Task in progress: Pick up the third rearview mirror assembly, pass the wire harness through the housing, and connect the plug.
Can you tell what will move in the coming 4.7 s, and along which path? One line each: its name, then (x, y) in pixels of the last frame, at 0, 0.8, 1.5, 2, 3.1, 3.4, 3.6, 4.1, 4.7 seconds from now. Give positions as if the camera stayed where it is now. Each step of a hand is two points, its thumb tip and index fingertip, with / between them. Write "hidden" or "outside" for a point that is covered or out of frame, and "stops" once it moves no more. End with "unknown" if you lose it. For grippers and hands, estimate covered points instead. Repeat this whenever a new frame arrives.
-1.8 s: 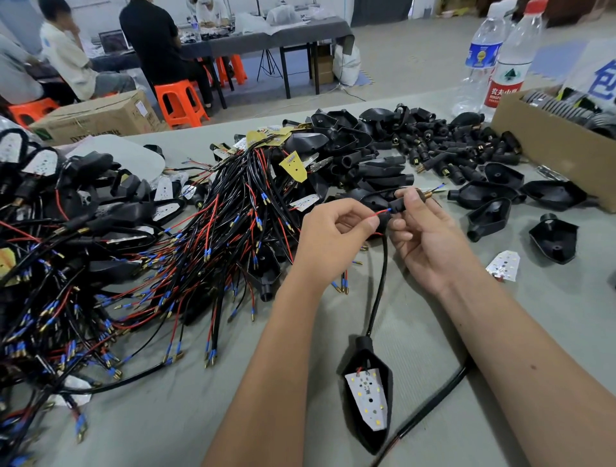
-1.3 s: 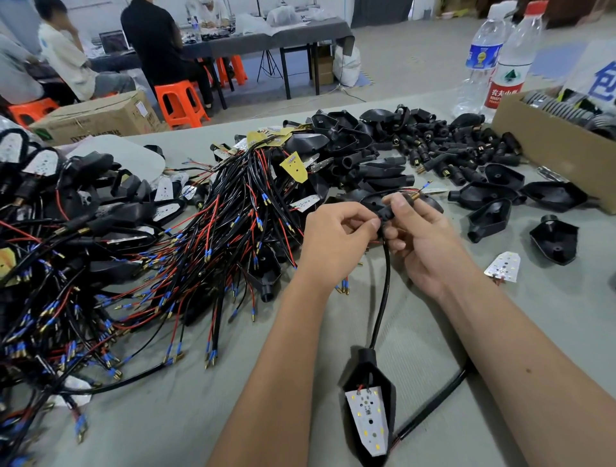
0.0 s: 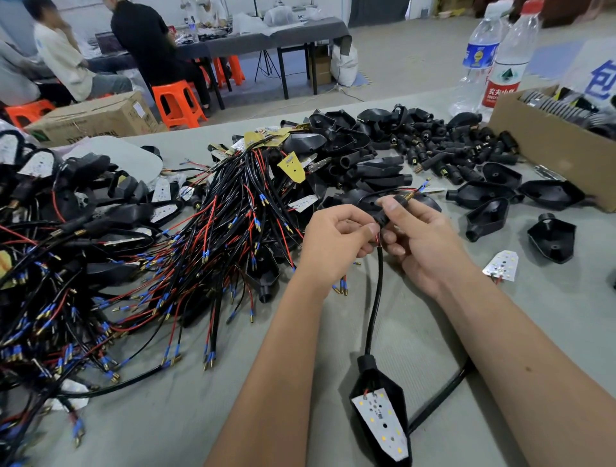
black mirror assembly with white LED board and cable: (379, 409) (383, 419) (371, 423) (368, 425) (371, 428) (369, 426) (366, 427) (370, 395) (383, 364)
left hand: (371, 229)/(372, 232) (378, 225)/(377, 228) (397, 252)/(390, 252) (397, 235)/(400, 239) (400, 237)/(403, 251) (393, 237)/(392, 250) (399, 237)/(395, 250) (353, 211)/(350, 221) (352, 209)/(346, 222)
right hand: (383, 201)/(379, 204) (406, 185)/(375, 198) (420, 185)/(393, 200) (410, 186)/(393, 215) (407, 187)/(392, 216) (408, 187)/(392, 216) (410, 185)/(394, 216) (380, 196)/(367, 233) (353, 232)/(359, 255)

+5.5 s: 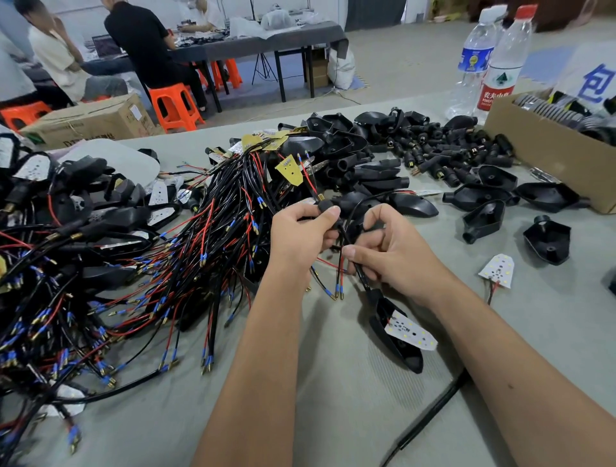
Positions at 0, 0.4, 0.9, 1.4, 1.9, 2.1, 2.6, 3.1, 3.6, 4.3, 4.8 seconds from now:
black mirror assembly with white LED board and cable: (395, 327) (394, 313) (396, 323) (398, 325) (397, 318) (397, 314) (355, 263) (349, 241) (346, 231) stops
left hand: (334, 212)/(332, 219) (354, 219)/(360, 231) (344, 202)/(359, 207) (310, 188)/(321, 191) (340, 210)/(350, 213) (338, 206)/(346, 209) (384, 241)/(372, 238) (354, 241)/(363, 223) (346, 234)/(355, 214) (334, 235)/(359, 212) (363, 230)/(363, 224)
right hand: (345, 248)/(368, 230) (356, 227)/(380, 223) (355, 224)/(349, 225) (344, 252)/(346, 257) (349, 241)/(357, 243) (347, 241)/(360, 243) (388, 203)/(403, 214) (396, 205)/(392, 193) (396, 207)/(396, 195) (376, 218)/(380, 210) (386, 204)/(368, 216)

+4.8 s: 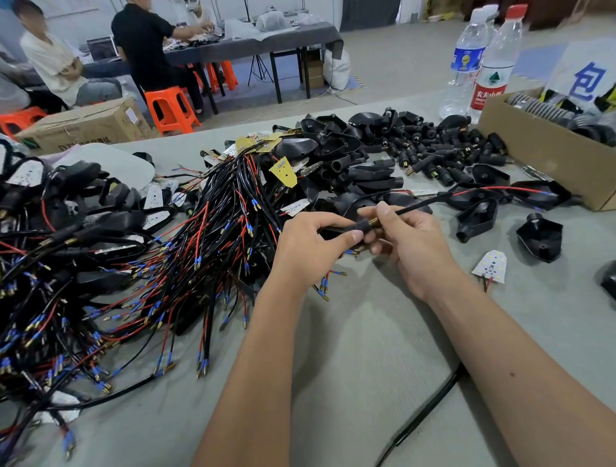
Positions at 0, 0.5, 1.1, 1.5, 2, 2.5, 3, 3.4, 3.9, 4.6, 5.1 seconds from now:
black mirror assembly with white LED board and cable: (337, 233) (338, 233) (326, 237) (327, 236) (335, 241) (349, 229) (350, 221) (345, 220) (347, 221) (341, 225) (317, 238)
empty black mirror housing: (540, 238) (540, 238) (540, 238) (540, 238) (540, 238) (540, 238) (552, 239) (552, 239) (549, 242) (556, 242) (556, 242)
left hand: (357, 231)/(357, 225) (359, 231)/(359, 221) (344, 232)/(348, 230) (339, 235)/(347, 227) (342, 230)/(347, 221) (321, 234)/(316, 235) (325, 221)/(324, 225) (317, 214)/(324, 215) (325, 217)/(329, 220) (322, 221)/(323, 221) (306, 229)/(297, 226)
right hand: (380, 205)/(362, 217) (378, 207)/(373, 217) (403, 196)/(394, 206) (397, 200)/(392, 210) (377, 209)/(374, 216) (392, 202)/(391, 209) (396, 201)/(392, 204) (393, 201)/(392, 201) (390, 200)/(393, 200) (401, 192)/(381, 201) (403, 202)/(373, 215)

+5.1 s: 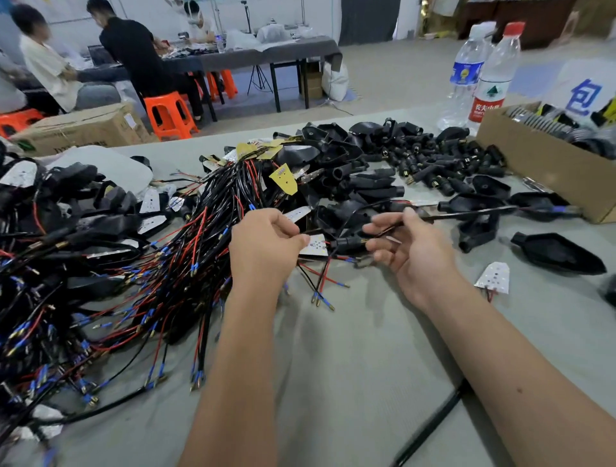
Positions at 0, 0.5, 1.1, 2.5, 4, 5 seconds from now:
black mirror assembly with white LED board and cable: (318, 246) (306, 263) (299, 265) (277, 281) (297, 287) (304, 281)
left hand: (307, 237)/(298, 234) (378, 246)/(385, 230) (388, 242)/(388, 235) (386, 254)/(383, 244) (334, 255)/(336, 255) (350, 260)/(345, 247)
right hand: (406, 211)/(375, 224) (395, 205)/(373, 227) (480, 201)/(430, 202) (464, 193)/(410, 197) (379, 212)/(380, 233) (366, 235)/(362, 240)

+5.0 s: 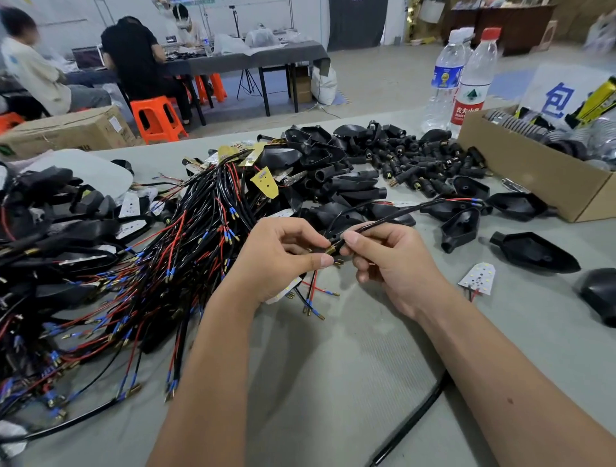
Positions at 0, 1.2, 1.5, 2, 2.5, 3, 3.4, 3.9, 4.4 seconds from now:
black mirror assembly with white LED board and cable: (284, 284) (301, 303) (295, 298) (348, 324) (348, 359) (361, 359) (357, 334) (356, 338) (338, 310)
left hand: (330, 262)/(325, 248) (343, 262)/(336, 260) (343, 262)/(329, 251) (352, 231)/(336, 264) (352, 156)/(360, 173) (333, 165)/(344, 177) (324, 142)/(337, 154) (322, 154)/(334, 165) (328, 228)/(333, 251)
right hand: (346, 236)/(343, 241) (358, 217)/(359, 236) (344, 232)/(349, 250) (345, 229)/(344, 258) (324, 261)/(333, 289) (334, 235)/(338, 265) (338, 231)/(329, 265) (339, 236)/(332, 256) (358, 228)/(353, 245)

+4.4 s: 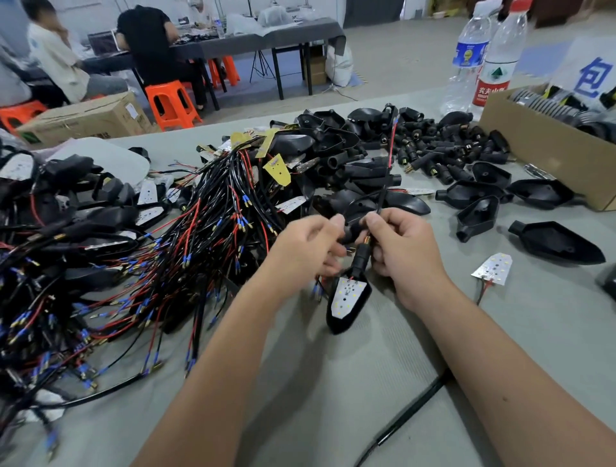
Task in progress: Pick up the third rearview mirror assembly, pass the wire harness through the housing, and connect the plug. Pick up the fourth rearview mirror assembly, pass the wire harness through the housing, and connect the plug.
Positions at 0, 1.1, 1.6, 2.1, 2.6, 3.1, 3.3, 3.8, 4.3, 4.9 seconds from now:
black mirror assembly with white LED board and cable: (348, 297) (205, 213) outside outside outside outside outside outside hidden hidden
wire harness with yellow-backed LED board: hidden hidden hidden hidden hidden (280, 171) (367, 189) (407, 199) (398, 202) (397, 210)
empty black mirror housing: hidden hidden hidden hidden hidden hidden hidden (351, 204) (346, 210) (314, 199)
left hand: (340, 216)/(344, 239) (172, 199)/(155, 193) outside (15, 217)/(0, 223) (211, 186)/(206, 177) (265, 172)/(278, 189) (297, 178)/(313, 194) (362, 222)/(339, 215) (323, 214)/(317, 195) (288, 199)/(304, 193)
right hand: (369, 216)/(365, 233) (297, 205)/(285, 210) (1, 217)/outside outside (238, 190)/(221, 188) (272, 154)/(267, 174) (374, 163)/(362, 182) (403, 198)/(392, 199) (384, 206)/(377, 215) (376, 213)/(369, 227)

